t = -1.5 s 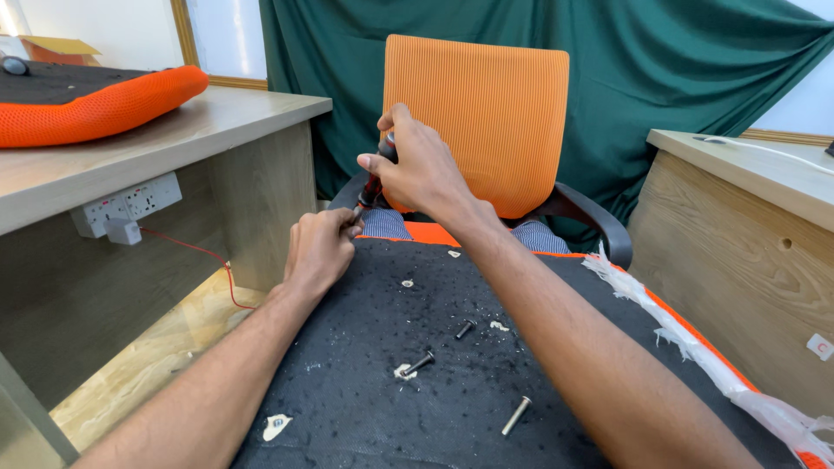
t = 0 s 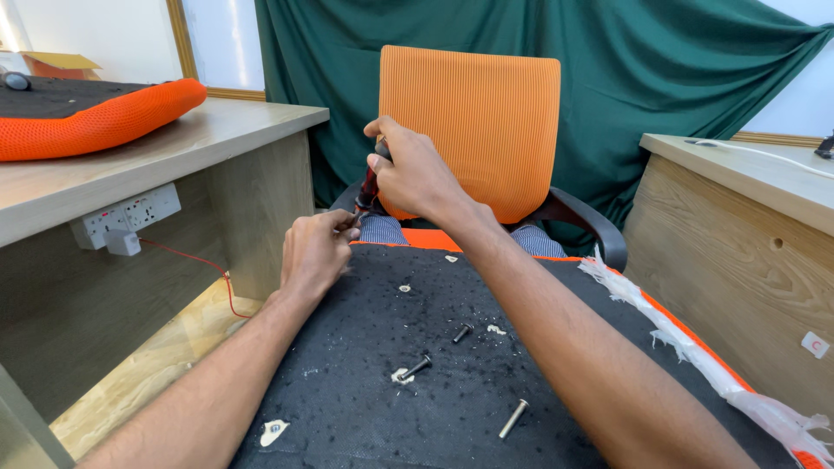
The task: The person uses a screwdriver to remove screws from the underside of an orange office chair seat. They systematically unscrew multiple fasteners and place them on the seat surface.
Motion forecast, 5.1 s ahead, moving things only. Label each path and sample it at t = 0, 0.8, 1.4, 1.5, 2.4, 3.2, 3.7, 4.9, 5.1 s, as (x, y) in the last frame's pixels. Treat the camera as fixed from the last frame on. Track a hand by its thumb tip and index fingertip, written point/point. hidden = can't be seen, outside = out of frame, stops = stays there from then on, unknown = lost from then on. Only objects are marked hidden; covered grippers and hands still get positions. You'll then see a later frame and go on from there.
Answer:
left hand: (359, 228)/(355, 219) (362, 229)/(353, 222) (359, 230)/(355, 220) (355, 230)/(355, 217) (357, 231)/(355, 224) (354, 258)/(335, 228) (344, 260)/(334, 241) (352, 232)/(346, 233) (342, 246)/(339, 226)
right hand: (368, 154)/(368, 127) (363, 144)/(396, 102) (373, 140)/(373, 121) (379, 144)/(374, 128) (367, 152)/(382, 163) (364, 165)/(367, 148) (362, 169)/(376, 143) (365, 145)/(373, 117) (386, 147)/(387, 120)

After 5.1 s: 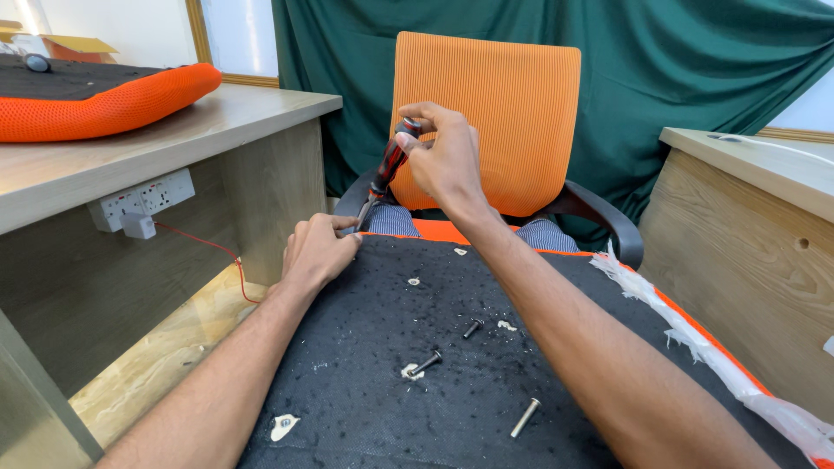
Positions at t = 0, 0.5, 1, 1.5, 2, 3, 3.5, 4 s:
left hand: (354, 237)/(351, 217) (355, 247)/(354, 240) (358, 255)/(346, 254) stops
right hand: (401, 137)/(403, 110) (382, 134)/(383, 109) (386, 137)/(392, 116) (395, 122)/(388, 101) (374, 141)/(387, 142) (374, 157)/(390, 137) (376, 168)/(388, 147) (380, 165)/(387, 147)

